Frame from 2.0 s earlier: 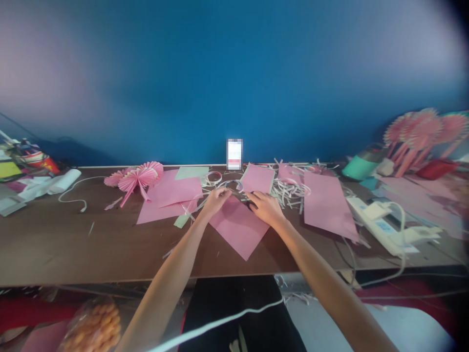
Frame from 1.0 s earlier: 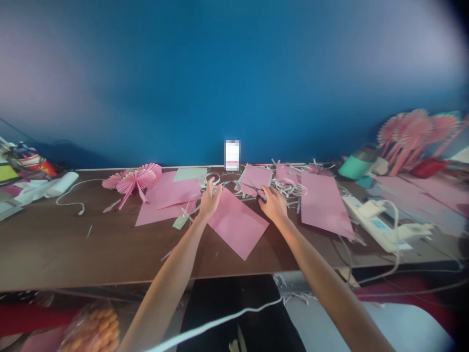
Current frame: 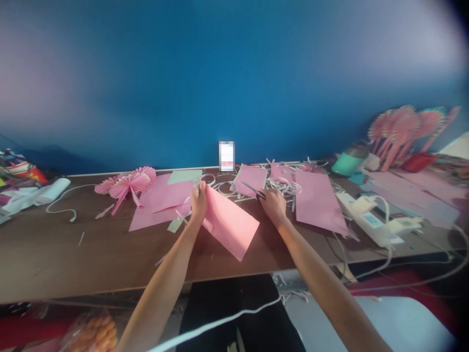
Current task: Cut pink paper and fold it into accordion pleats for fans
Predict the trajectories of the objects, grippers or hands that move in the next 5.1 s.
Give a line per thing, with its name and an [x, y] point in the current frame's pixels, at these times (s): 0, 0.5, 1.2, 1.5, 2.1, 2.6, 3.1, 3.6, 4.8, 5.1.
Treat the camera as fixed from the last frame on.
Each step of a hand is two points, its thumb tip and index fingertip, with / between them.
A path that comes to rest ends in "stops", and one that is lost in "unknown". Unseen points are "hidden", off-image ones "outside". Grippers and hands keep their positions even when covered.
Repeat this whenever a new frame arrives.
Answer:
pink paper sheet with green edging: [230, 222] [228, 224] [231, 223] [234, 197] [201, 216] [216, 211] [243, 227] [246, 238] [250, 247] [251, 247]
left hand: [204, 183]/[203, 196] [200, 184]/[199, 198] [201, 184]/[199, 199] [199, 159]/[201, 173] [210, 174]/[222, 182] [214, 177]/[228, 177] [226, 196]/[227, 194] [224, 203]/[227, 198] [237, 206]/[240, 206] [240, 205]/[242, 205]
right hand: [261, 196]/[260, 195] [263, 195]/[257, 193] [247, 203]/[242, 201] unknown

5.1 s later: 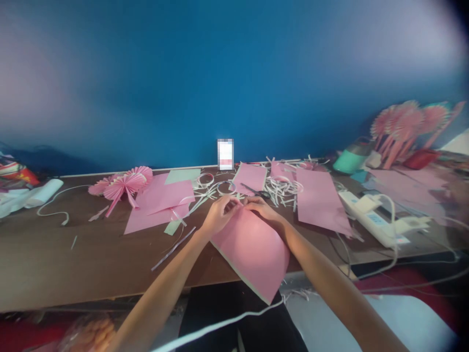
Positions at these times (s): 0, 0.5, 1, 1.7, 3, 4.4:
pink paper sheet with green edging: [252, 250] [254, 255] [254, 256] [261, 256] [245, 231] [243, 232]
left hand: [240, 206]/[241, 205] [239, 209]/[241, 210] [238, 210]/[239, 210] [239, 212]/[238, 204] [218, 212]/[222, 203] [224, 213]/[230, 208]
right hand: [246, 207]/[249, 210] [246, 212]/[249, 214] [246, 214]/[248, 217] [244, 214]/[245, 216] [250, 205]/[253, 205] [260, 177]/[261, 179]

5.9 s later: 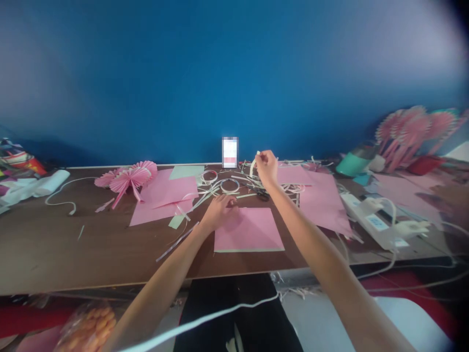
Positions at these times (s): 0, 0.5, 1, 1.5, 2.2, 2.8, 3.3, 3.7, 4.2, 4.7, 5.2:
pale green paper strip: [254, 164] [232, 191] [233, 203] [232, 207] stops
left hand: [237, 209]/[236, 201] [227, 198]/[227, 196] [222, 204]/[220, 199] [220, 206]/[219, 203] [219, 208]/[220, 206] [219, 208]/[223, 208] [222, 211]/[232, 213] [227, 221]/[230, 218] [231, 223]/[232, 215] [231, 223]/[231, 212] [206, 199]/[204, 195]
right hand: [257, 156]/[257, 158] [241, 182]/[243, 180] [248, 200]/[248, 198] [248, 204]/[248, 200] [249, 206]/[247, 202] [249, 206]/[246, 203] [249, 208]/[245, 208] [251, 210]/[246, 210] [254, 209]/[249, 207] [254, 208]/[251, 205] [253, 202]/[252, 199]

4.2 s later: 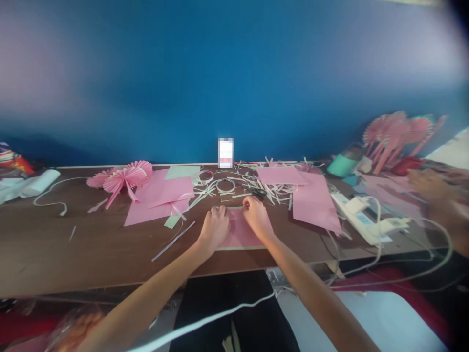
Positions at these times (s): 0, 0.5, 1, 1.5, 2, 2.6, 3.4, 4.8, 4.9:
pale green paper strip: hidden hidden hidden hidden [188, 176] [236, 197] [238, 195] [239, 206] [240, 208]
left hand: [227, 222]/[228, 214] [227, 222]/[227, 211] [203, 198]/[201, 195] [197, 195]/[198, 197] [191, 180]/[191, 181] [240, 203]/[241, 202] [240, 198]/[243, 201] [236, 214]/[233, 207] [236, 214]/[234, 208]
right hand: [249, 208]/[244, 206] [249, 207]/[246, 204] [249, 202]/[248, 198] [249, 201]/[248, 198] [248, 200]/[244, 199] [244, 197]/[242, 201] [241, 198]/[239, 199] [244, 204]/[244, 205] [244, 206]/[245, 208]

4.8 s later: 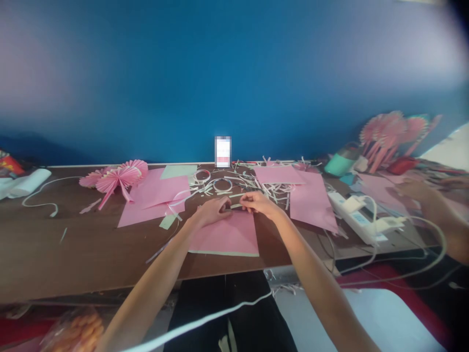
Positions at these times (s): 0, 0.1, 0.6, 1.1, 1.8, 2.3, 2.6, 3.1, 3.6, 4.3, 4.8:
right hand: [241, 203]/[242, 205] [241, 205]/[242, 207] [242, 204]/[242, 206] [241, 205]/[242, 208] [242, 205]/[242, 207] [241, 206]/[242, 208] [241, 206]/[242, 208] [246, 206]/[246, 207] [252, 208]/[252, 209] [256, 208]/[249, 210] [256, 209]/[248, 211]

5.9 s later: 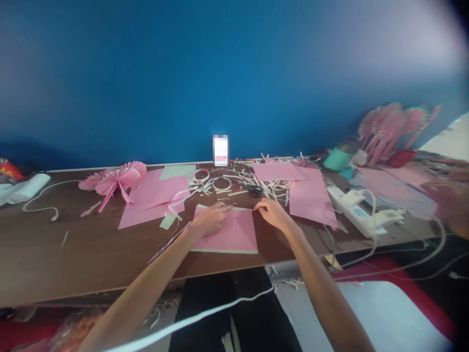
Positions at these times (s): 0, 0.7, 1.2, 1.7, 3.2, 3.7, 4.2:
pink paper sheet with green edging: [226, 230] [221, 231] [225, 226] [221, 235] [215, 237] [215, 234] [232, 236]
pale green paper strip: hidden hidden hidden hidden [192, 217] [192, 218] [208, 230]
pale green paper strip: [241, 208] [234, 206] [229, 201] hidden hidden hidden [228, 203]
left hand: [226, 219]/[234, 211] [224, 211]/[224, 210] [219, 208]/[220, 198] [236, 204]/[235, 202] [237, 205]/[237, 204] [233, 201]/[233, 196] [219, 194]/[223, 202]
right hand: [262, 208]/[253, 211] [240, 209]/[241, 207] [242, 199]/[241, 200] [237, 203]/[235, 202] [245, 191]/[242, 196] [243, 195]/[239, 196] [241, 198]/[239, 197]

